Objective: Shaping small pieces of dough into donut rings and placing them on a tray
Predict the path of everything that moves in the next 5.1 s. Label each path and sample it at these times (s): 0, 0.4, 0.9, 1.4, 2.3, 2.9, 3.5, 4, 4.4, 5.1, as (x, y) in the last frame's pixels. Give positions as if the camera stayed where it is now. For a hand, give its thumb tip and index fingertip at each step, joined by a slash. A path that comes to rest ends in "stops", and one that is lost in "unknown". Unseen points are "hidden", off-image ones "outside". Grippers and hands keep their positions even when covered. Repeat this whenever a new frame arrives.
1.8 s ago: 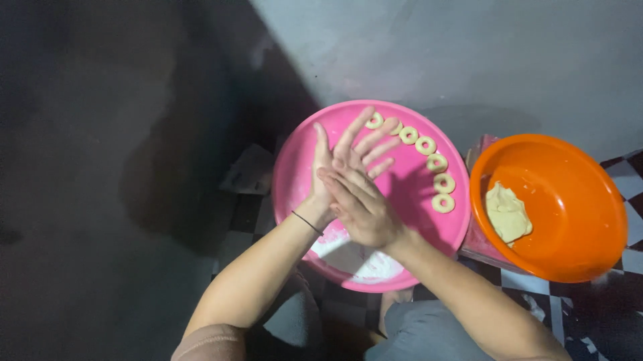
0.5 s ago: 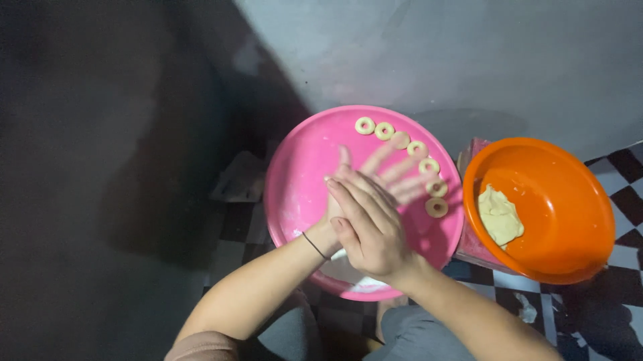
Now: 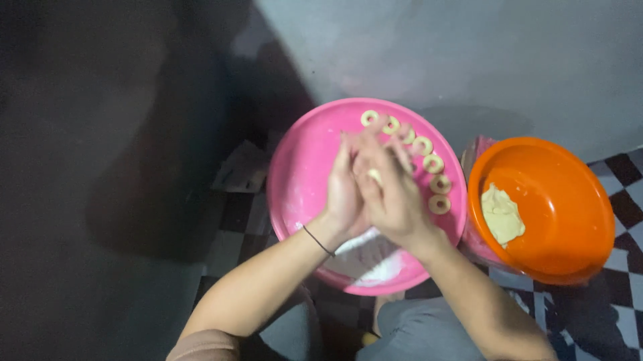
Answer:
small piece of dough: (375, 178) (368, 191) hidden hidden hidden hidden (374, 152) (351, 156) (353, 161) (365, 170)
left hand: (342, 133)/(386, 116) (331, 134)/(380, 121) (363, 149)/(395, 144) (345, 155)/(397, 154) (346, 171)/(402, 178) (378, 155)/(394, 140) (356, 153)/(358, 141) (362, 164)/(351, 147) (361, 165)/(357, 153) (362, 165)/(362, 154)
right hand: (359, 173)/(364, 135) (356, 187)/(362, 141) (365, 164)/(365, 132) (342, 219)/(335, 192) (324, 251)/(318, 215) (387, 153)/(396, 108) (371, 167)/(375, 138) (357, 182)/(358, 145) (363, 177)/(360, 149) (370, 178)/(369, 153)

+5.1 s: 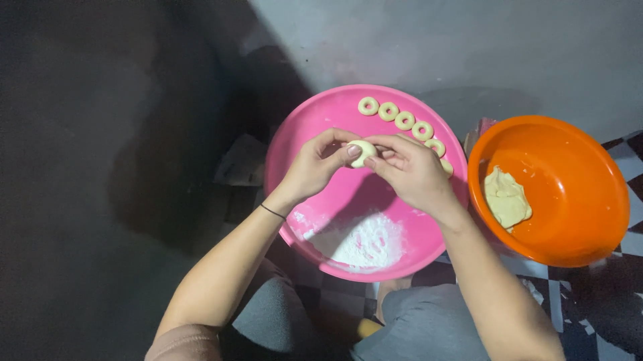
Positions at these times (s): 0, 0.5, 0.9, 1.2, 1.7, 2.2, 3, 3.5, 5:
small piece of dough: (362, 153) (368, 154) (372, 155) (374, 149) (366, 148) (375, 154) (367, 154) (370, 151) (369, 157)
left hand: (358, 147)/(360, 137) (372, 164)/(369, 141) (365, 165)/(362, 152) (355, 155)/(356, 143) (341, 148)/(338, 137) (370, 167)/(368, 145) (367, 155)/(369, 146) (361, 155)/(359, 140) (374, 166)/(370, 145)
right hand: (366, 160)/(365, 135) (378, 155)/(375, 130) (380, 157)/(379, 138) (392, 152)/(389, 136) (398, 153)/(395, 140) (370, 154)/(371, 145) (379, 156)/(374, 137) (389, 150)/(381, 135) (379, 166)/(373, 138)

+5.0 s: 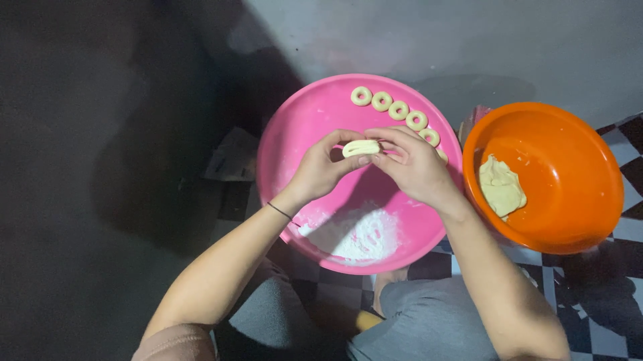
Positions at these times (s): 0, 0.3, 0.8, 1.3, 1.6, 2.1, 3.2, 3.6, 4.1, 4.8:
small piece of dough: (362, 148) (359, 151) (364, 141) (367, 136) (359, 151) (361, 141) (361, 145) (361, 145) (358, 145) (356, 154)
left hand: (367, 158)/(363, 136) (365, 161)/(362, 143) (350, 145)/(347, 126) (341, 145)/(341, 127) (354, 151)/(353, 134) (359, 146)/(358, 127) (362, 159)/(360, 130) (357, 151)/(357, 144) (336, 144)/(334, 129) (355, 148)/(354, 136)
right hand: (372, 158)/(366, 129) (371, 164)/(364, 140) (388, 145)/(385, 127) (392, 140)/(389, 125) (367, 156)/(363, 136) (375, 141)/(372, 127) (368, 154)/(367, 125) (371, 154)/(367, 134) (388, 152)/(384, 136) (359, 164)/(358, 141)

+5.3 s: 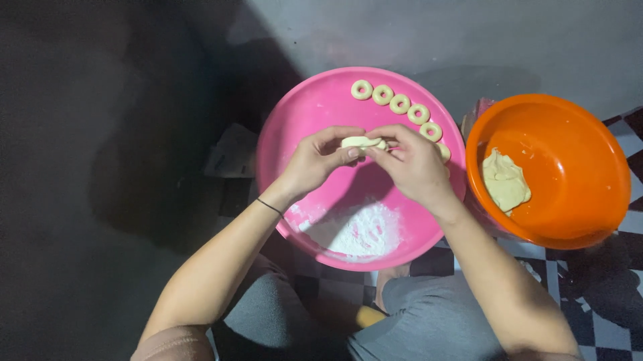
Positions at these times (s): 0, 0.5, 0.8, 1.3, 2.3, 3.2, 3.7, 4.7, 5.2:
left hand: (358, 150)/(360, 129) (362, 156)/(361, 138) (355, 150)/(357, 132) (342, 153)/(340, 134) (367, 153)/(363, 123) (367, 155)/(361, 127) (361, 147)/(361, 134) (354, 144)/(356, 139) (351, 141)/(353, 132)
right hand: (370, 155)/(368, 133) (362, 155)/(366, 133) (374, 150)/(371, 134) (396, 151)/(391, 137) (368, 154)/(368, 128) (383, 153)/(379, 134) (385, 148)/(381, 129) (357, 167)/(356, 153) (368, 157)/(369, 133)

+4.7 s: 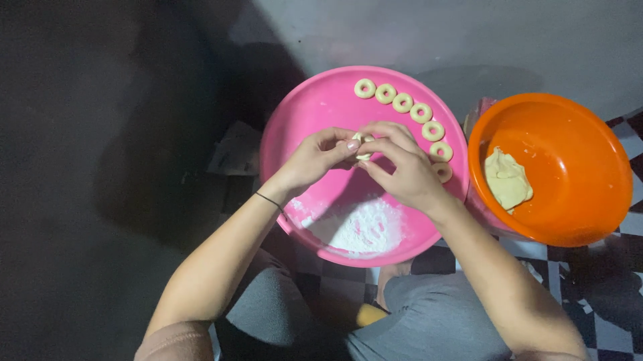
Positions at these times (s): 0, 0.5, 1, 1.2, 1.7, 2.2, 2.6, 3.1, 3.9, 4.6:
small piece of dough: (363, 146) (364, 145) (372, 146) (368, 148) (365, 142) (367, 139) (363, 157) (366, 151) (377, 137) (367, 150)
left hand: (357, 141)/(359, 136) (355, 137)/(357, 129) (355, 136)/(364, 134) (360, 146)/(363, 137) (355, 144)/(355, 126) (337, 133)/(337, 124) (359, 144)/(361, 141) (358, 143)/(362, 143) (355, 138)/(361, 128) (338, 147)/(344, 145)
right hand: (360, 164)/(359, 150) (371, 154)/(372, 129) (374, 151)/(372, 136) (368, 159)/(363, 137) (381, 150)/(381, 130) (397, 142)/(400, 129) (361, 167)/(364, 149) (362, 159)/(359, 134) (385, 145)/(386, 116) (379, 140)/(379, 144)

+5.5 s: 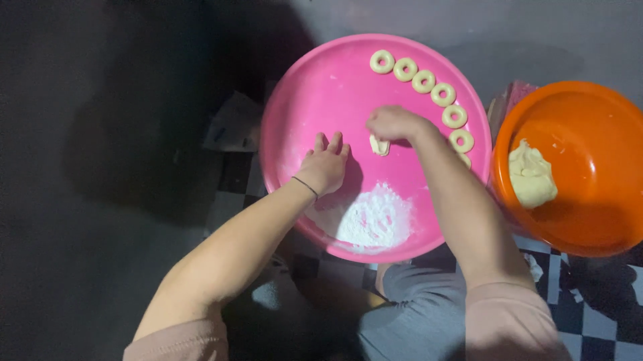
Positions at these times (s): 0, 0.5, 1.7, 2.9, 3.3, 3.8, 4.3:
left hand: (335, 168)/(346, 146) (335, 163)/(347, 146) (344, 159)/(347, 146) (345, 156)/(347, 146) (341, 158)/(348, 144) stops
right hand: (371, 128)/(376, 138) (367, 128)/(372, 131) (399, 140)/(392, 113) (390, 177)/(375, 137) (385, 158)/(374, 137) (382, 143)/(379, 126) (389, 142)/(390, 114)

